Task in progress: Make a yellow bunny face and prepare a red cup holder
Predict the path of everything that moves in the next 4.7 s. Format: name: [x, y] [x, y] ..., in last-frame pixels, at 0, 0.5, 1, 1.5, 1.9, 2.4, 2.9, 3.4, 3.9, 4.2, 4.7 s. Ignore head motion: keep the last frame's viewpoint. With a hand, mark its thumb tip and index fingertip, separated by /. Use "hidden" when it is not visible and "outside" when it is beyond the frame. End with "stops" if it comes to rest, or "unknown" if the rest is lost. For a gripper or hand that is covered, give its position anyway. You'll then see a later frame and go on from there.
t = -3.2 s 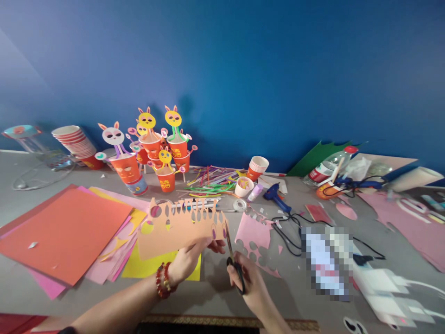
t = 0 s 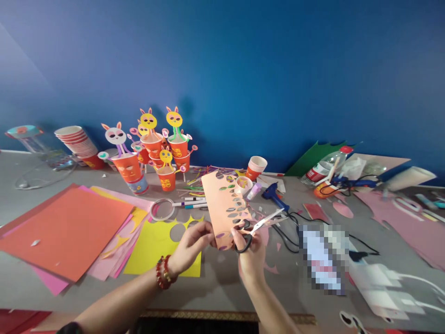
peach paper sheet with cutouts: [225, 208] [214, 204] [219, 210] [220, 210] [221, 211] [221, 211] [223, 211] [226, 213] [228, 214] [228, 215] [230, 217]
black-handled scissors: [253, 230] [247, 242] [238, 271] [237, 271] [237, 271] [237, 269] [238, 270] [239, 273] stops
left hand: [215, 233]/[215, 240] [204, 218]/[206, 229] [210, 223]/[207, 237] [211, 225]/[209, 238] [211, 225]/[211, 237] [211, 225]/[206, 240] [211, 227]/[204, 241] [212, 227]/[205, 243] [213, 229]/[205, 244] stops
right hand: [233, 227]/[236, 229] [241, 252]/[244, 257] [241, 285]/[247, 287] [238, 285]/[248, 284] [237, 286]/[248, 282] [237, 284]/[248, 282] [236, 286]/[249, 281] [239, 287]/[250, 278] [237, 293]/[252, 277] stops

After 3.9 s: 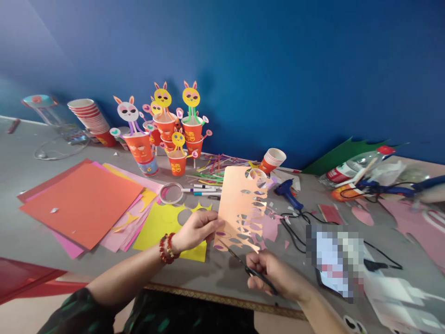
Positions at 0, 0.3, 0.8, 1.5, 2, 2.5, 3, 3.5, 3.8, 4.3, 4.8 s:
peach paper sheet with cutouts: [241, 207] [241, 208] [242, 210] [244, 213] [244, 214] [243, 212] [212, 190] [211, 197] stops
black-handled scissors: [246, 267] [246, 267] [247, 268] [247, 268] [249, 269] [249, 267] [246, 254] [235, 255] [235, 252] stops
left hand: [224, 220]/[214, 234] [224, 221]/[214, 234] [223, 222]/[214, 235] [226, 223]/[214, 236] [226, 225]/[213, 237] [226, 222]/[215, 235] [221, 216]/[221, 218] stops
right hand: [242, 284]/[258, 271] [242, 283]/[258, 272] [243, 284]/[259, 272] [245, 286]/[257, 271] [246, 287]/[257, 270] [247, 284]/[258, 269] [244, 268]/[242, 267] [230, 261]/[227, 261] [230, 258]/[227, 260] [229, 255]/[229, 261] [229, 254]/[232, 262]

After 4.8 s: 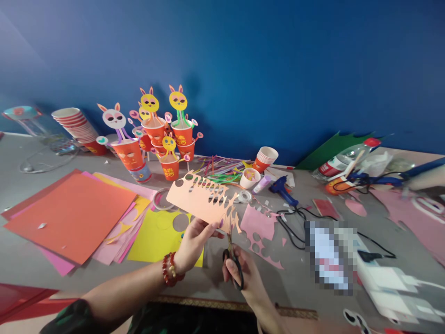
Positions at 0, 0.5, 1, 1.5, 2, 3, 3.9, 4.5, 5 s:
peach paper sheet with cutouts: [202, 200] [200, 200] [199, 202] [197, 204] [198, 204] [198, 206] [199, 207] [194, 214] [190, 218]
left hand: [217, 222]/[217, 221] [217, 222]/[217, 222] [218, 224]/[219, 222] [220, 224]/[220, 223] [220, 224]/[221, 223] [222, 225]/[224, 223] [220, 227]/[221, 226] [219, 231]/[226, 236] [217, 230]/[223, 250]
right hand: [225, 258]/[229, 265] [225, 257]/[228, 264] [225, 256]/[231, 265] [226, 257]/[227, 266] [226, 255]/[229, 267] [225, 253]/[228, 265] [221, 255]/[223, 260] [220, 255]/[215, 251] [221, 254]/[212, 248]

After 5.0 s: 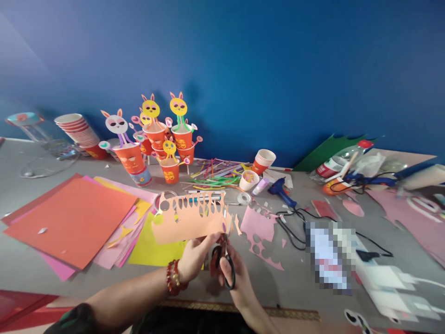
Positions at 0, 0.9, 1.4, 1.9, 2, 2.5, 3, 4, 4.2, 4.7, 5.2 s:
peach paper sheet with cutouts: [191, 220] [190, 220] [190, 222] [191, 221] [191, 221] [192, 220] [194, 219] [196, 217] [196, 216] [197, 215] [197, 212]
black-handled scissors: [225, 255] [222, 253] [222, 252] [223, 252] [223, 252] [225, 251] [228, 253] [231, 254] [231, 254] [232, 254] [234, 256]
left hand: [217, 232]/[224, 252] [216, 230]/[225, 247] [218, 230]/[227, 238] [217, 230]/[226, 236] [217, 230]/[226, 236] [218, 231]/[225, 240] stops
right hand: [222, 255]/[213, 250] [218, 252]/[214, 254] [219, 251]/[214, 257] [219, 251]/[215, 254] [220, 252]/[216, 257] [221, 252]/[219, 262] [222, 257]/[223, 266] [224, 260]/[226, 268] [224, 260]/[227, 267] [225, 260]/[228, 269] [227, 263]/[232, 272]

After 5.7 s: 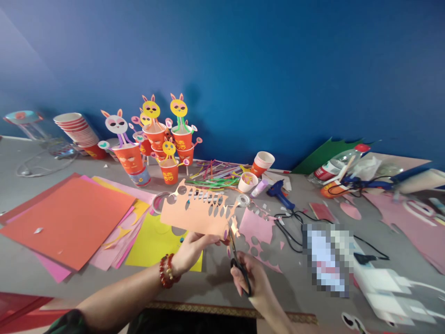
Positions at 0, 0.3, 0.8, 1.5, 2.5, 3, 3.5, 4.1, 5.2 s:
left hand: [218, 235]/[222, 245] [218, 235]/[222, 245] [220, 235]/[225, 240] [217, 233]/[220, 235] [219, 233]/[222, 242] stops
right hand: [230, 265]/[238, 275] [231, 265]/[239, 274] [231, 267]/[247, 274] [234, 274]/[243, 278] [225, 270]/[230, 275] [225, 270]/[232, 274] [226, 269]/[235, 273] [225, 267]/[233, 272] [224, 266]/[227, 270]

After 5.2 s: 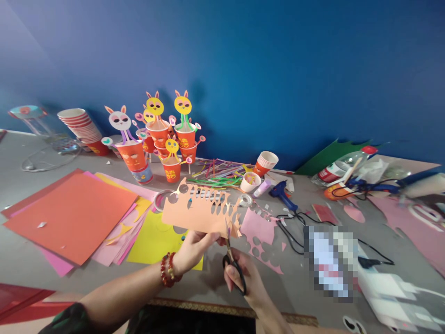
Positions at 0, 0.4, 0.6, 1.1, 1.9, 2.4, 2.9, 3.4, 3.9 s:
peach paper sheet with cutouts: [200, 211] [199, 211] [200, 212] [200, 213] [203, 216] [203, 218] [203, 220] stops
right hand: [226, 266]/[229, 270] [227, 267]/[228, 270] [229, 269]/[224, 269] [228, 267]/[222, 266] [234, 267]/[228, 269] [236, 268]/[227, 268] [235, 265]/[227, 268] [235, 264]/[224, 262] [233, 260]/[223, 261]

